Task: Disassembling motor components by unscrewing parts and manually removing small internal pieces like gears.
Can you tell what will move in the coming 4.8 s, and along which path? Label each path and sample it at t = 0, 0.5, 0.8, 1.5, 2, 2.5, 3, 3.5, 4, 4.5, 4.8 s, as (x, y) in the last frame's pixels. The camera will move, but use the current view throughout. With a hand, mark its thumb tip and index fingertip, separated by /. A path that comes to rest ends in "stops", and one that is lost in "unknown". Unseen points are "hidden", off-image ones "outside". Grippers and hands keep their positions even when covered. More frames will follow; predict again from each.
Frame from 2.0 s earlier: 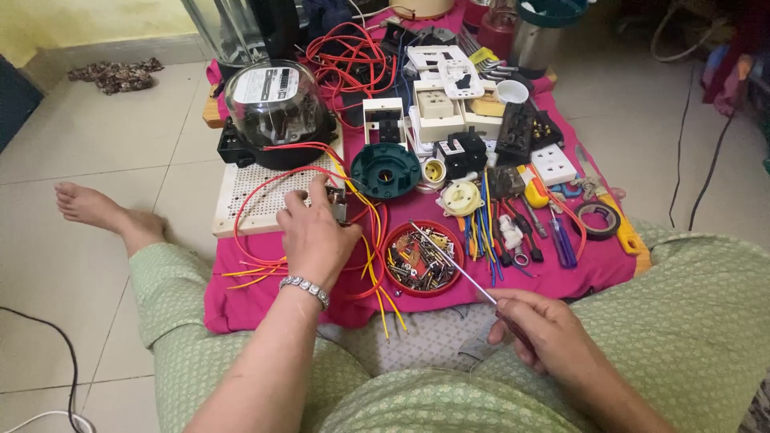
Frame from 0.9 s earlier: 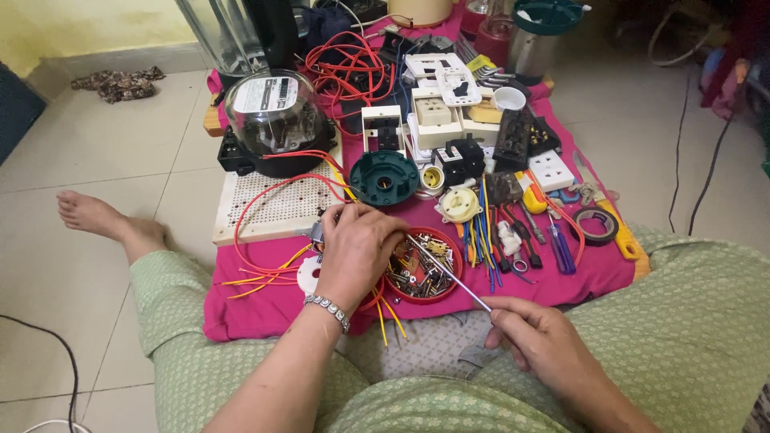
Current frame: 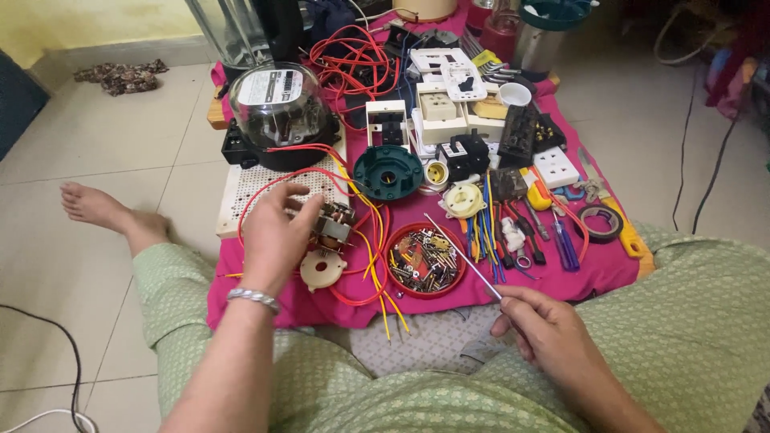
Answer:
small metal electric motor: (333, 225) (335, 226) (339, 227) (365, 232) (370, 233) (370, 233) (370, 233) (370, 233) (370, 233) (355, 215) (359, 202)
white round plastic disc: (321, 268) hidden hidden hidden hidden (280, 210) (290, 229) (317, 202) stops
left hand: (319, 201)/(305, 195) (356, 268)/(326, 191) (345, 268)/(328, 190) (354, 258)/(361, 211) (336, 250)/(330, 211) (257, 202)/(269, 203) (278, 221)/(281, 204) (297, 207)/(292, 194) (368, 210)/(342, 198) (376, 223)/(356, 207) (336, 176)/(353, 184)
right hand: (509, 303)/(491, 294) (506, 305)/(490, 297) (504, 303)/(489, 296) (500, 304)/(485, 297) (498, 305)/(482, 300) (498, 307)/(483, 299) (495, 308)/(482, 302) (491, 308)/(477, 302) (494, 306)/(480, 299) (484, 316)/(481, 294) (488, 313)/(480, 289)

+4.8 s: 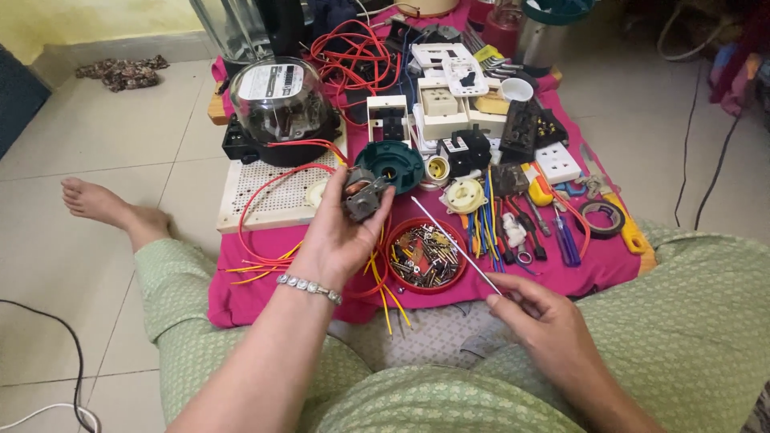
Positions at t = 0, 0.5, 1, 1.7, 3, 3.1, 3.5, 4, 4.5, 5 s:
small metal electric motor: (363, 195) (386, 197) (386, 207) (386, 209) (380, 213) (380, 212) (373, 211) (379, 214) stops
red-handled long screwdriver: (484, 277) (471, 278) (467, 283) (463, 285) (463, 278) (465, 269) (462, 269) (469, 269) (467, 286) (464, 290)
left hand: (341, 168)/(358, 176) (367, 176)/(381, 184) (371, 179)/(381, 186) (372, 181)/(380, 187) (373, 184)/(370, 187) (371, 184)/(367, 187) (363, 187)/(360, 187) (370, 191)/(372, 188) (377, 197)/(377, 192) (377, 194)/(377, 191)
right hand: (492, 306)/(485, 282) (490, 305)/(476, 273) (486, 307)/(471, 279) (491, 299)/(458, 281) (474, 307)/(466, 269) (478, 302)/(468, 264) (478, 300)/(469, 266) (486, 302)/(480, 267) (486, 293)/(463, 307) (471, 299)/(455, 298)

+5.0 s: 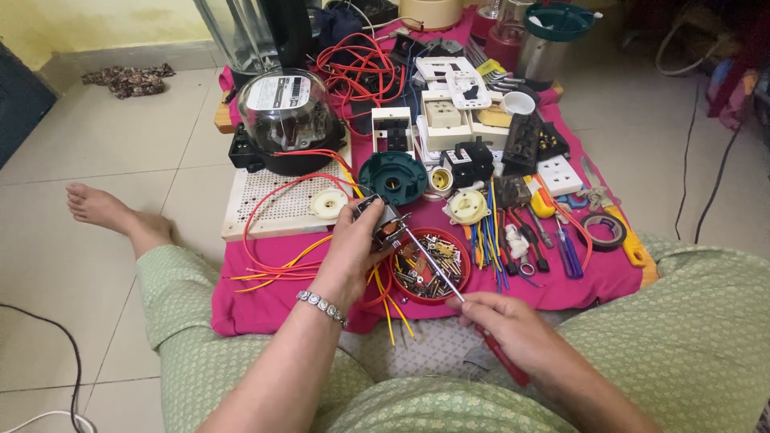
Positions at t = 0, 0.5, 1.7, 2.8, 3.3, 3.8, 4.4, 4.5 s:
red-handled long screwdriver: (462, 300) (465, 296) (478, 284) (470, 284) stops
right hand: (469, 308)/(454, 307) (464, 311)/(464, 309) (491, 316)/(483, 284) (492, 319)/(484, 292) (489, 322)/(481, 289) (492, 312)/(483, 287) (495, 308)/(474, 299) (485, 316)/(479, 290)

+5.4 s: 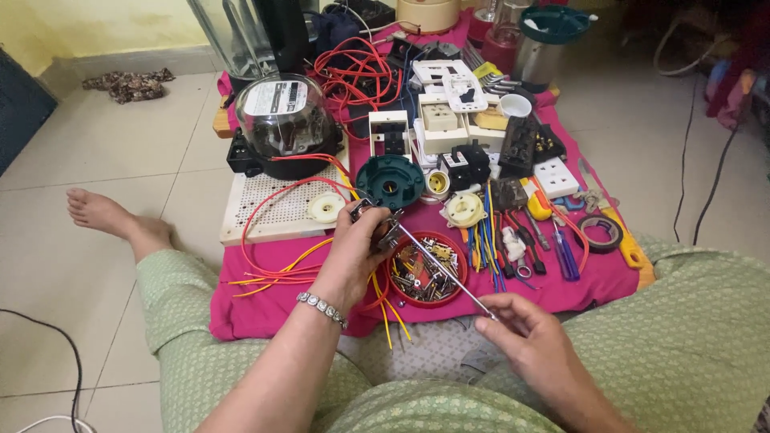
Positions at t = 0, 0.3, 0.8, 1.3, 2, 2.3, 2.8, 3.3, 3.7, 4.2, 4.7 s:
right hand: (481, 328)/(477, 306) (488, 320)/(476, 293) (486, 321)/(480, 287) (500, 298)/(468, 308) (491, 312)/(478, 292) (488, 323)/(478, 296) (498, 303)/(473, 309) (492, 307)/(470, 307) (488, 312)/(467, 305) (489, 313)/(468, 305) (487, 316)/(469, 298)

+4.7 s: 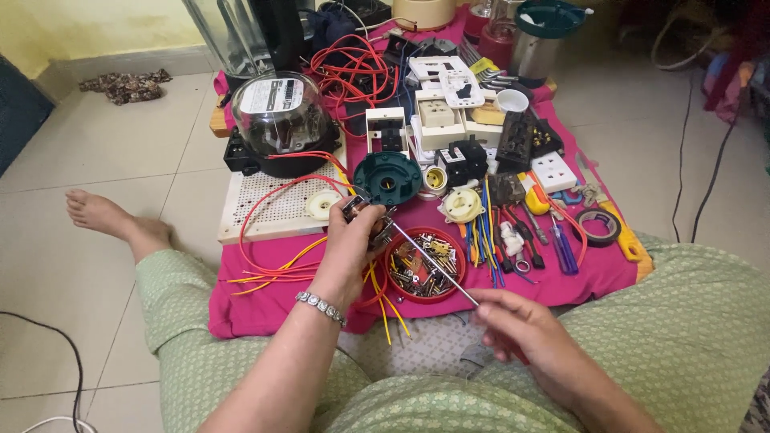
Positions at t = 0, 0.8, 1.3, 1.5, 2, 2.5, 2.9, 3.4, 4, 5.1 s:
small metal electric motor: (374, 223) (376, 222) (377, 225) (380, 223) (384, 224) (383, 226) (353, 219) (357, 222) (362, 211) (354, 206)
red-handled long screwdriver: (464, 292) (465, 298) (469, 292) (484, 266) (441, 218) (434, 211) (448, 214) (439, 228) (459, 253) (439, 279)
left hand: (376, 210)/(362, 196) (380, 210)/(367, 196) (362, 202)/(365, 197) (374, 204)/(373, 197) (381, 199)/(373, 195) (378, 198)/(372, 196) (332, 192)/(331, 200) (338, 193)/(333, 203) (336, 187)/(360, 206) (334, 195)/(344, 202)
right hand: (484, 312)/(466, 294) (479, 312)/(460, 302) (475, 313)/(466, 303) (459, 271)/(451, 271) (415, 224)/(413, 225) (406, 231)/(407, 228) (439, 244)/(436, 239) (428, 254)/(428, 248) (463, 274)/(461, 242) (454, 313)/(443, 278)

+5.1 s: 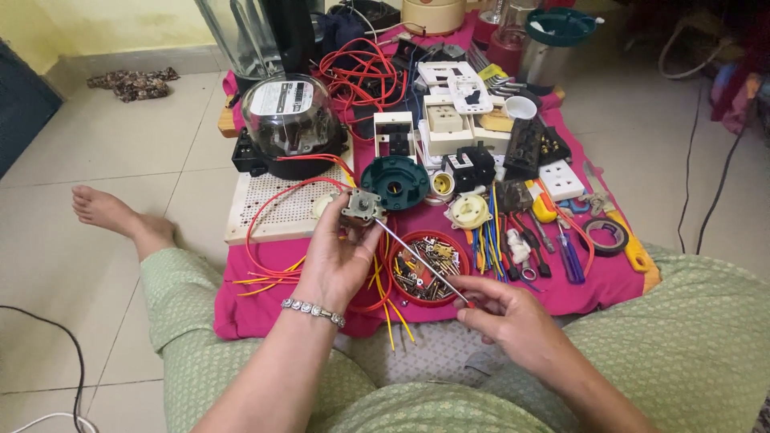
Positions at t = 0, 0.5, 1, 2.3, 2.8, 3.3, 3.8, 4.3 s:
small metal electric motor: (361, 208) (360, 226) (357, 219) (361, 226) (367, 227) (373, 228) (371, 225) (371, 222)
left hand: (342, 196)/(351, 204) (342, 195)/(351, 206) (337, 196)/(353, 209) (342, 198)/(360, 205) (349, 200)/(366, 207) (357, 200)/(371, 205) (367, 205)/(358, 207) (366, 202)/(359, 205)
right hand: (461, 317)/(450, 282) (463, 322)/(451, 289) (463, 321)/(451, 289) (467, 319)/(455, 292) (470, 314)/(455, 287) (474, 308)/(450, 289) (461, 312)/(437, 294) (458, 313)/(441, 292)

